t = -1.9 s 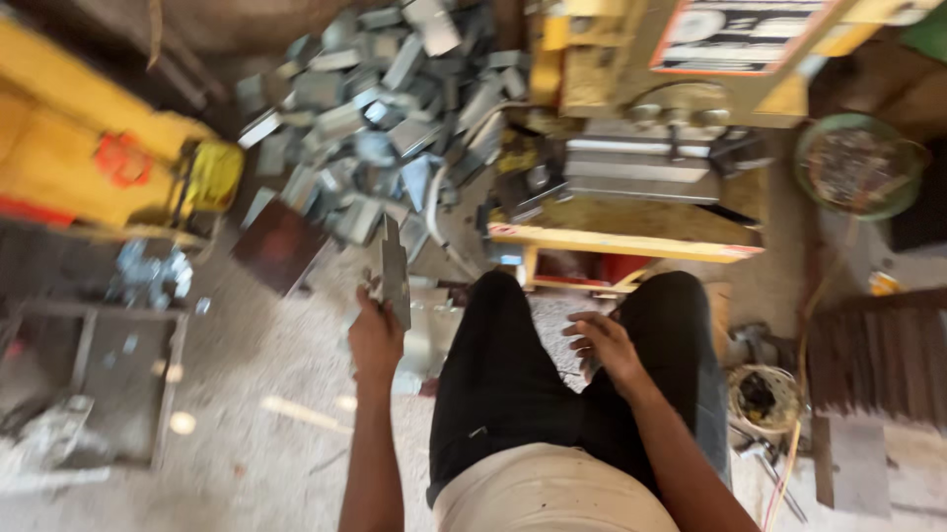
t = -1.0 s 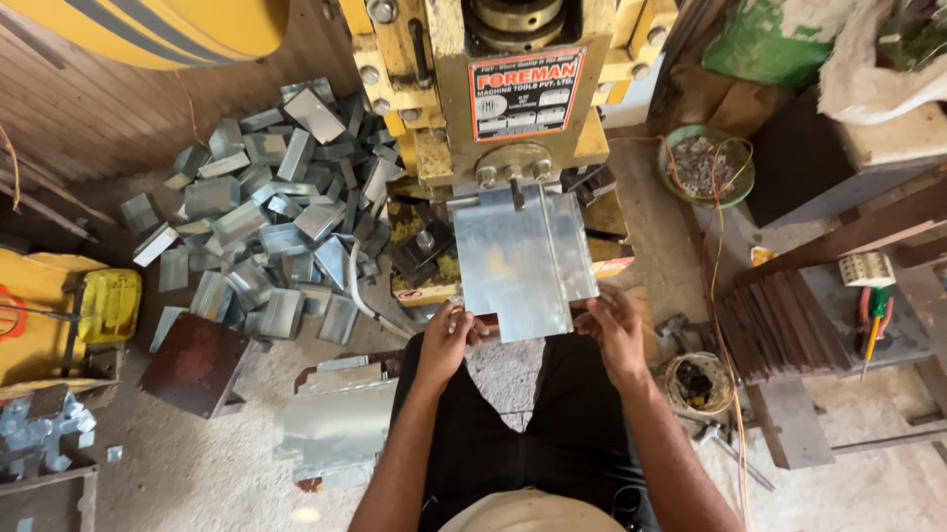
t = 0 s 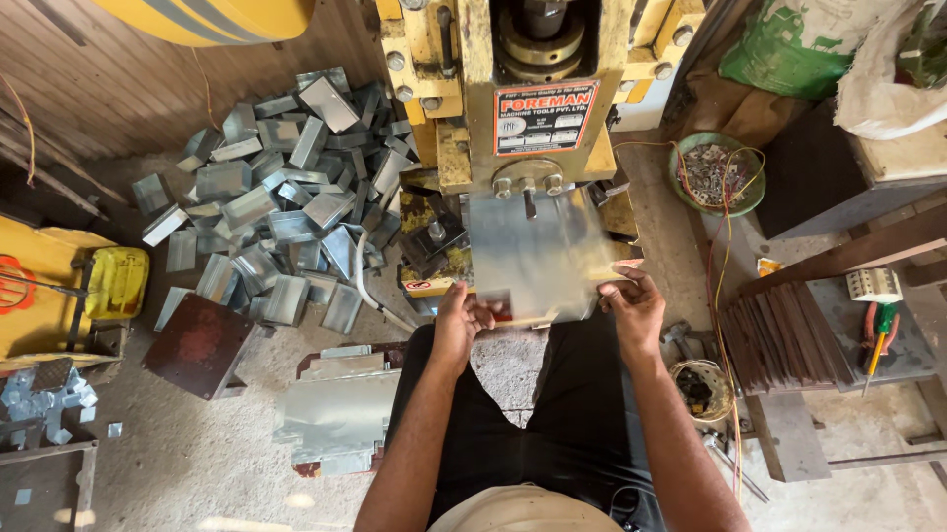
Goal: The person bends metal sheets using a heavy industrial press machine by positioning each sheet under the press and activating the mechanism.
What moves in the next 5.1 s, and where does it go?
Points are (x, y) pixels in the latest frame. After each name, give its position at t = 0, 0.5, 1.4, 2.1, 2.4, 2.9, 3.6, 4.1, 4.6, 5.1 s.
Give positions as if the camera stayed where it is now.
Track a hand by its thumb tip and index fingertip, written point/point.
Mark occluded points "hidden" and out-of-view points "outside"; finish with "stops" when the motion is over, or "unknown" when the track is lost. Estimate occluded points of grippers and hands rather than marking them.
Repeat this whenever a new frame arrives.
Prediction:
notched galvanized metal sheet: (540, 256) (549, 248) (541, 247) (530, 237) (530, 229) (529, 240) (528, 241) (528, 220) (547, 296) (526, 228)
left hand: (458, 283)/(483, 289) (478, 287)/(521, 292) (494, 284)/(495, 290) (457, 266)/(483, 279) (446, 268)/(484, 269) (490, 280)/(491, 278) (484, 317)/(498, 307) (525, 238)/(537, 248) (473, 276)/(500, 313) (497, 284)/(474, 260)
right hand: (604, 286)/(615, 268) (609, 238)/(602, 234) (613, 281)/(592, 283) (629, 240)/(576, 246) (608, 216)/(581, 229) (556, 285)/(542, 291) (541, 281)/(535, 283) (587, 288)/(566, 292) (617, 268)/(581, 246) (556, 271)/(584, 254)

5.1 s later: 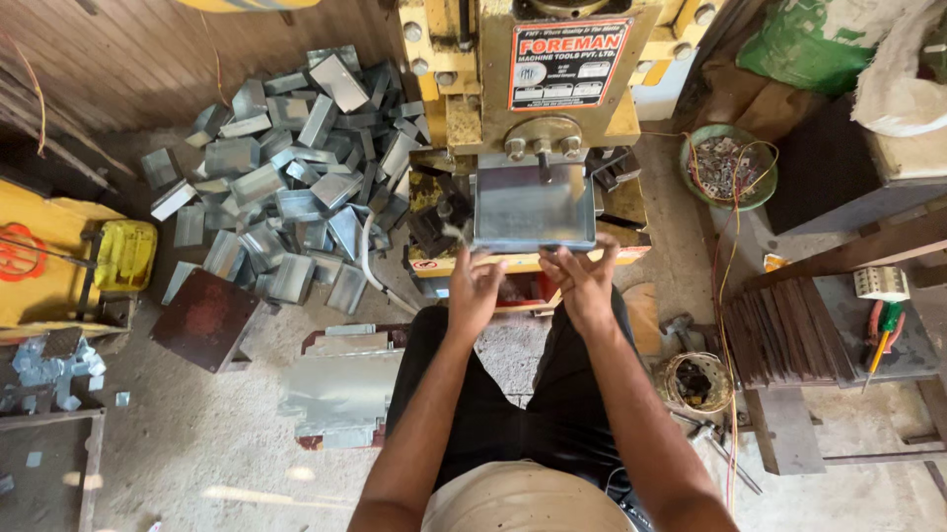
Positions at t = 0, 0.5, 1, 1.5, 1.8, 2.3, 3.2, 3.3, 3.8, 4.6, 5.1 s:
notched galvanized metal sheet: (534, 205) (537, 194) (537, 200) (537, 240) (494, 300) (354, 317) hidden hidden hidden hidden hidden
notched galvanized metal sheet: (339, 387) (339, 387) (339, 387) (339, 387) (339, 387) (339, 387) (339, 387) (339, 387) (319, 387) (326, 394) (299, 386)
left hand: (503, 260)/(481, 236) (493, 239)/(473, 225) (501, 235)/(463, 209) (491, 288)/(479, 277) (433, 308)/(438, 327) (329, 346)/(342, 362) (406, 350)/(403, 336) (402, 350)/(402, 334) (385, 418)/(380, 384) (330, 434)/(286, 447) (282, 392)/(268, 393)
right hand: (563, 250)/(591, 235) (571, 230)/(595, 214) (570, 227)/(605, 202) (597, 239)/(601, 234) (544, 308)/(555, 293) (473, 354)/(465, 352) (493, 342)/(486, 342) (495, 340)/(489, 340) (493, 339)/(487, 341) (499, 341)/(491, 342) (509, 336)/(499, 336)

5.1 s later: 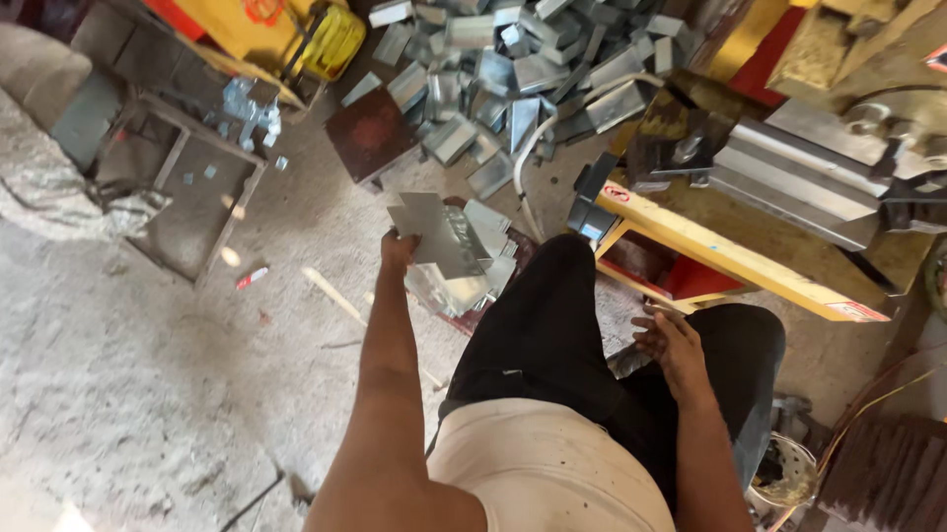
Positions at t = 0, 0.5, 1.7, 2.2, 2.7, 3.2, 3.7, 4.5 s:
notched galvanized metal sheet: (438, 235) (626, 249) (789, 247) (812, 228) (766, 224) (790, 263) (801, 233) (825, 239)
left hand: (419, 231)/(406, 224) (560, 245)/(561, 247) (690, 237)/(692, 247) (679, 195)/(714, 227) (734, 291)/(749, 285) (707, 253)/(707, 252) (692, 228)/(697, 250) (725, 230)/(748, 259)
right hand: (659, 315)/(645, 308) (754, 360)/(698, 337) (867, 314)/(872, 289) (932, 272)/(885, 261) (793, 381)/(761, 359) (872, 323)/(835, 309) (900, 327)/(867, 295) (891, 287)/(883, 277)

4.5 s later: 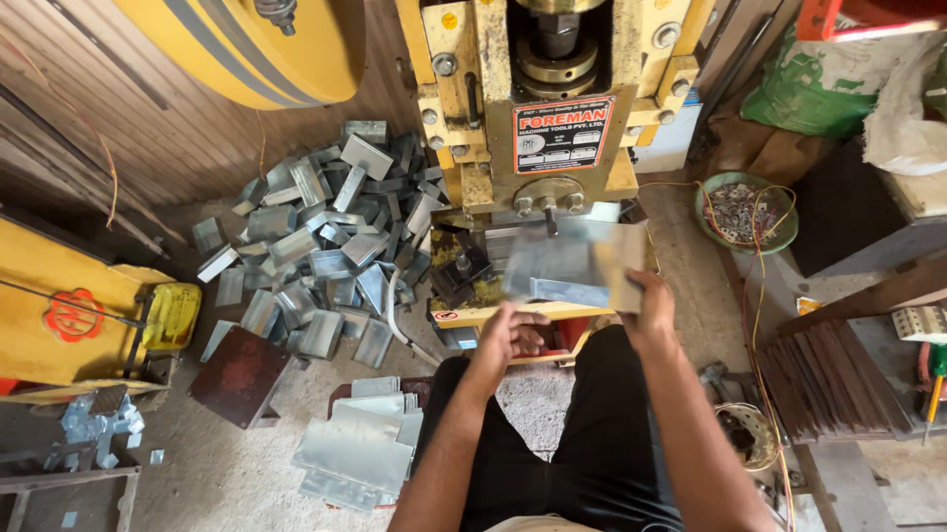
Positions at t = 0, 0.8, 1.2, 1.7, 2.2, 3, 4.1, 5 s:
notched galvanized metal sheet: (574, 266) (549, 265) (554, 268) (562, 243) (571, 273) (550, 248) (541, 340) (315, 262)
left hand: (500, 302)/(536, 308) (516, 318)/(520, 320) (545, 338)/(552, 346) (557, 272)/(576, 290) (455, 286)/(513, 287) (505, 285)/(493, 283) (490, 351)/(492, 361) (301, 342)/(287, 330)
right hand: (630, 272)/(624, 267) (575, 311)/(566, 314) (580, 313)/(571, 312) (629, 309)/(597, 315) (621, 282)/(626, 255) (579, 277)/(607, 247) (574, 330)/(589, 314) (523, 392)/(515, 390)

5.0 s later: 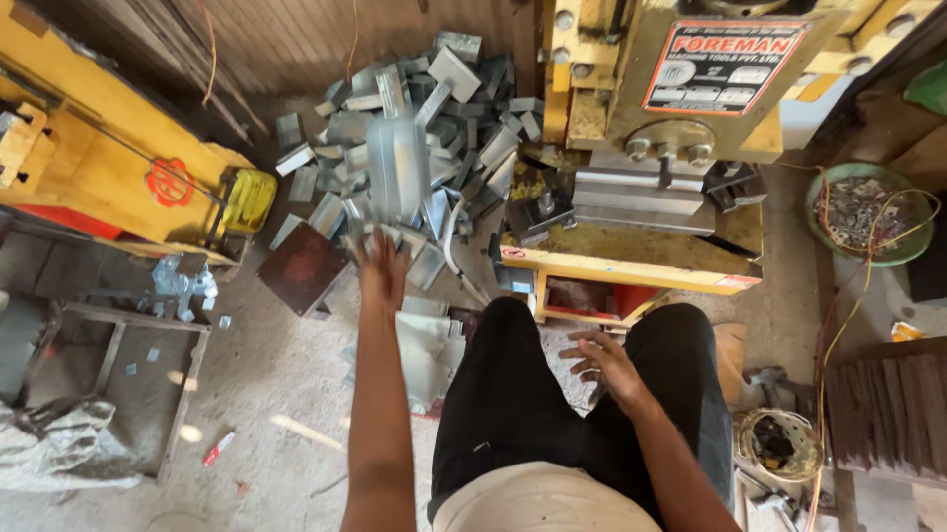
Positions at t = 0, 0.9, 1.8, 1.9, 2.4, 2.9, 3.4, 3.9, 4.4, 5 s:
notched galvanized metal sheet: (419, 365) (396, 358) (625, 300) (646, 296) (664, 251) (663, 241) (683, 216) (689, 225) (657, 247) (670, 225)
left hand: (372, 244)/(359, 230) (376, 373)/(357, 391) (577, 315)/(576, 307) (604, 309)/(603, 298) (589, 276)/(585, 293) (580, 252)/(592, 263) (558, 243)/(584, 249) (582, 255)/(625, 279) (611, 279)/(615, 275) (591, 260)/(591, 255)
right hand: (582, 344)/(572, 340) (586, 341)/(575, 341) (730, 343)/(701, 339) (741, 336)/(718, 331) (710, 309)/(708, 299) (732, 281)/(733, 259) (790, 266)/(744, 251) (765, 242)/(749, 245) (778, 307)/(763, 296) (774, 280)/(720, 272)

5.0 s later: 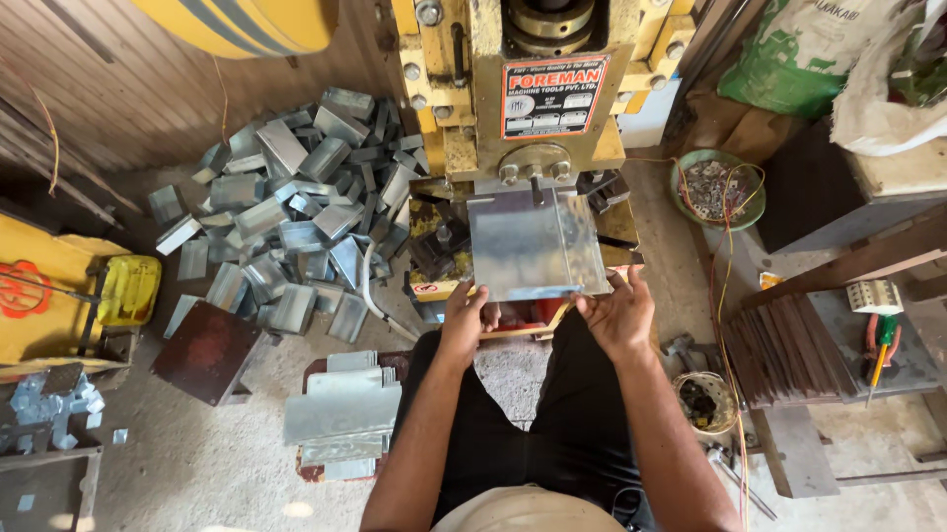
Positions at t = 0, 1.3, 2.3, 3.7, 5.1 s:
notched galvanized metal sheet: (536, 244) (570, 227) (526, 249) (530, 213) (526, 224)
left hand: (483, 288)/(484, 283) (500, 285)/(522, 283) (490, 300)/(481, 293) (536, 233)/(550, 254) (486, 259)/(469, 246)
right hand: (635, 269)/(594, 272) (632, 239)/(621, 237) (549, 302)/(543, 297) (599, 279)/(574, 284) (556, 251)/(579, 222)

